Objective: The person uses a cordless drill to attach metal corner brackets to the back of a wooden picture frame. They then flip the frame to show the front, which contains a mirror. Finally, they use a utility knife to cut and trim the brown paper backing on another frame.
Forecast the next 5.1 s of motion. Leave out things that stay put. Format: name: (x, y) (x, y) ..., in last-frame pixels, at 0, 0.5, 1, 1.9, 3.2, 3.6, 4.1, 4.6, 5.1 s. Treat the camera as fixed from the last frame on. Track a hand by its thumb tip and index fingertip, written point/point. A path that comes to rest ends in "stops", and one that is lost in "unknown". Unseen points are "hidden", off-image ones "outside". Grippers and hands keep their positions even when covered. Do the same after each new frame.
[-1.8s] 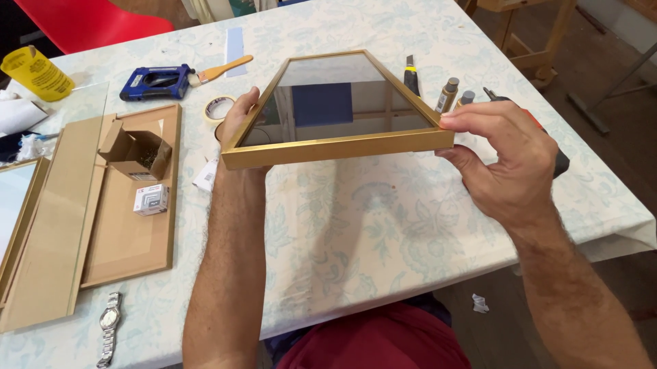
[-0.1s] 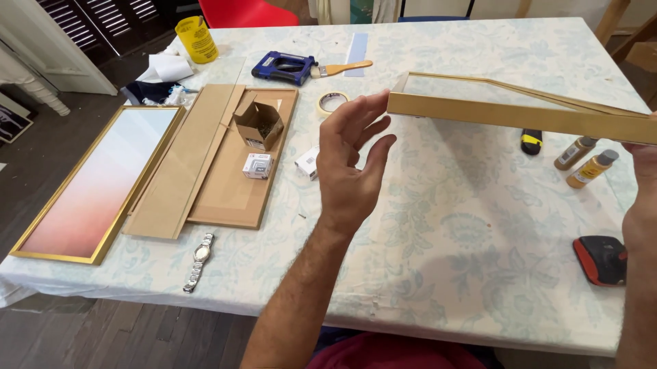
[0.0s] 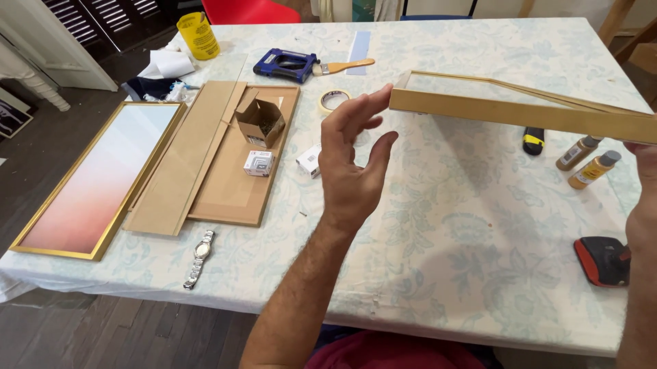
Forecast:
gold frame with dark glossy panel: (503, 100) (506, 92) (528, 63) (501, 111) (451, 203) (449, 216) (447, 213) (449, 219) (480, 164)
left hand: (393, 135)/(368, 102) (398, 100)/(396, 77) (407, 56)/(410, 22) (383, 144)/(391, 121) (374, 334)/(376, 321) (373, 355)/(373, 342) (372, 170)/(380, 173) (368, 173)/(374, 174) (394, 115)/(380, 102)
right hand: (650, 142)/(648, 121) (650, 123)/outside (650, 108)/outside (606, 180)/(635, 161) outside/(540, 355) (538, 349)/(549, 340) (538, 192)/(518, 187) (558, 198)/(528, 190) (611, 103)/(601, 98)

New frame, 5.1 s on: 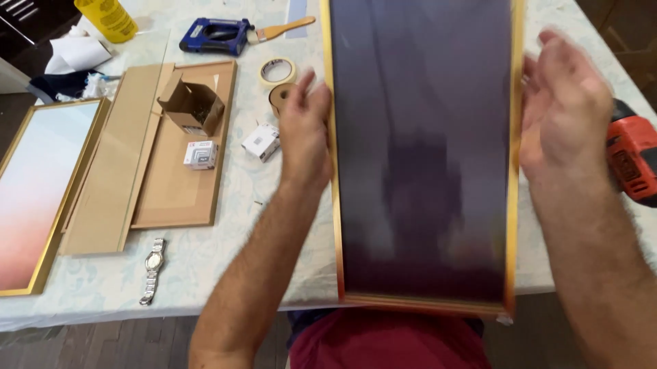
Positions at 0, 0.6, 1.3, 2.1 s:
gold frame with dark glossy panel: (423, 128) outside (497, 62) (427, 74)
left hand: (324, 86)/(312, 72) outside (377, 40)/(398, 29) (334, 62)/(340, 46)
right hand: (546, 44)/(538, 38) (518, 4)/outside (503, 71)/(517, 52) (480, 74)/(497, 45)

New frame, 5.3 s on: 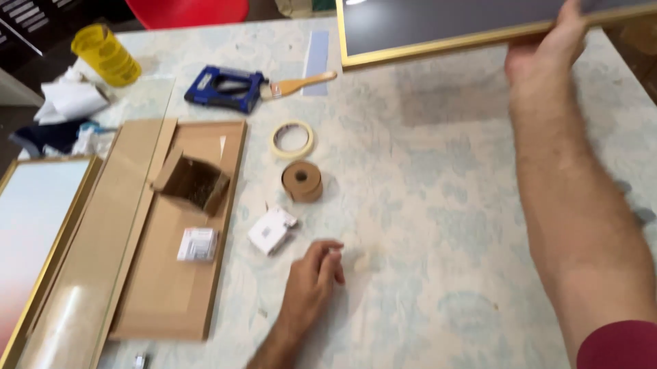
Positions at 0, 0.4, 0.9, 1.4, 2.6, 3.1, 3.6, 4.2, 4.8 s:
gold frame with dark glossy panel: (493, 15) (465, 20) (438, 29) (330, 83) stops
open brown cardboard box of screws: (192, 183) (192, 183) (192, 183) (192, 183) (244, 122) (398, 128) (392, 140) (384, 144) (384, 144)
stack of long glass and backing board strips: (103, 241) (103, 241) (103, 241) (103, 241) (103, 241) (103, 241) (114, 229) (103, 203) (120, 168)
left hand: (334, 253)/(341, 249) (339, 263)/(343, 261) (344, 263)/(346, 264) (351, 267)/(349, 256) (366, 294)/(356, 280) (154, 249)/(81, 235) (148, 261)/(78, 248) (128, 225)/(73, 206) (147, 187)/(113, 178)
right hand: outside (507, 39)/(497, 44) (495, 42)/(489, 54) (474, 64)/(466, 85) (249, 160)/(253, 143) (392, 149)/(410, 133) (390, 163)/(411, 134) (371, 159)/(382, 148) (202, 256)/(187, 233)

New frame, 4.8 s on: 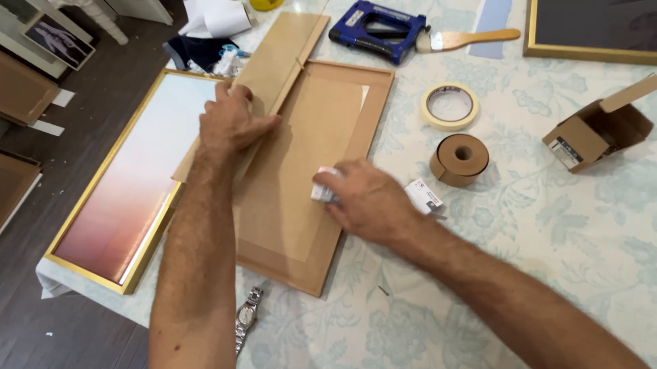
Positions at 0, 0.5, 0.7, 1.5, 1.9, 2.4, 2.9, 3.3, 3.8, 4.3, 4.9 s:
wooden frame with brown paper backing: (300, 169) (300, 169) (300, 169) (300, 169) (300, 169) (300, 169) (300, 169) (288, 165) (292, 196) (324, 257) (408, 302)
stack of long glass and backing board strips: (257, 92) (240, 95) (238, 90) (232, 96) (233, 100) (239, 96) (240, 97) (237, 93) (228, 91) (227, 93) (250, 118)
small white box with grey staple picture: (325, 186) (401, 148) (401, 148) (401, 148) (401, 148) (401, 148) (401, 148) (401, 148) (401, 148) (405, 153) (408, 145)
small white box with barcode: (423, 197) (423, 197) (423, 197) (423, 197) (423, 197) (423, 197) (423, 197) (423, 197) (423, 197) (433, 206) (476, 192)
silver metal wristwatch: (246, 316) (246, 316) (246, 316) (443, 261) (531, 161) stops
left hand: (280, 119)/(248, 101) (266, 116)/(239, 96) (264, 111)/(237, 93) (260, 113)/(234, 92) (262, 114)/(236, 92) (261, 116)/(235, 93) (260, 117)/(235, 93) (257, 115)/(233, 91) (254, 110)/(228, 83) (255, 113)/(230, 86) (257, 142)/(233, 118)
right hand: (328, 208)/(319, 180) (347, 211)/(349, 193) (299, 300)/(316, 284) (474, 276)/(442, 255) (383, 291)/(381, 283) (476, 286)/(470, 275) unknown

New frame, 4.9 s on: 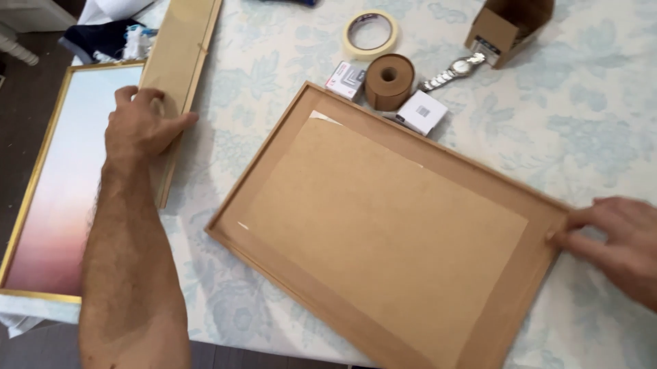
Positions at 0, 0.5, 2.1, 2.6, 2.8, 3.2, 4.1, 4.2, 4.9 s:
wooden frame with brown paper backing: (385, 236) (412, 228) (498, 237) (492, 241) stops
stack of long glass and backing board strips: (172, 87) (194, 108) (187, 133) stops
small white box with barcode: (422, 113) (427, 92) stops
black and yellow utility knife: hidden outside (481, 130) (414, 153) (415, 155) (413, 155) (412, 155) (411, 155) (407, 154)
left hand: (192, 114)/(160, 96) (224, 127)/(189, 114) (340, 147)/(358, 131) (348, 148)/(365, 139) (346, 142)/(360, 132) (340, 153)/(353, 129) (341, 157)/(364, 153) (343, 157)/(366, 156) (355, 150)/(361, 144)
right hand: (578, 232)/(555, 229) (569, 245)/(599, 192) (505, 140)/(486, 107) (451, 168)/(418, 146) (459, 168)/(421, 148) (452, 173)/(420, 150) (471, 170)/(419, 149) (469, 170)/(419, 149) (474, 172)/(414, 155)

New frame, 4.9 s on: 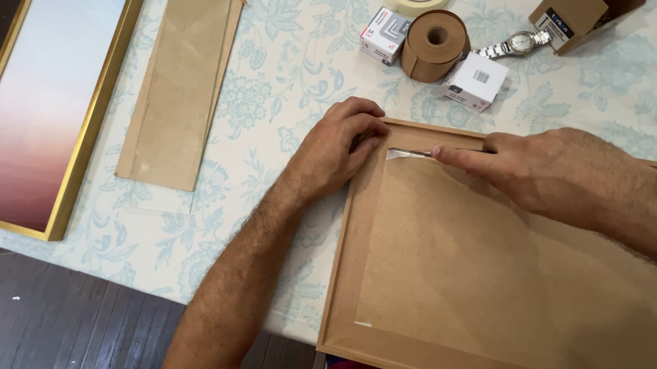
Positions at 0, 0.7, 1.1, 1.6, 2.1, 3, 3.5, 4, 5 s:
wooden frame with brown paper backing: (505, 264) (505, 264) (505, 264) (505, 264) (505, 264) (515, 286) (499, 292) (489, 297) (479, 299)
black and yellow utility knife: (441, 155) (452, 157) (458, 157) (471, 159) (484, 163) (451, 241) (396, 244) (389, 242) (432, 264)
left hand: (379, 137)/(387, 131) (377, 138)/(387, 130) (377, 138)/(388, 129) (380, 136)/(389, 130) (379, 137)/(392, 131) (373, 168)/(391, 140) (374, 193)/(399, 174) (384, 174)/(403, 169) (379, 161)/(401, 158)
right hand: (507, 187)/(442, 154) (523, 183)/(459, 153) (542, 174)/(465, 151) (539, 182)/(480, 155) (544, 182)/(489, 154) (448, 280)/(459, 216) (390, 282)/(403, 214) (383, 276)/(399, 214) (416, 282)/(451, 247)

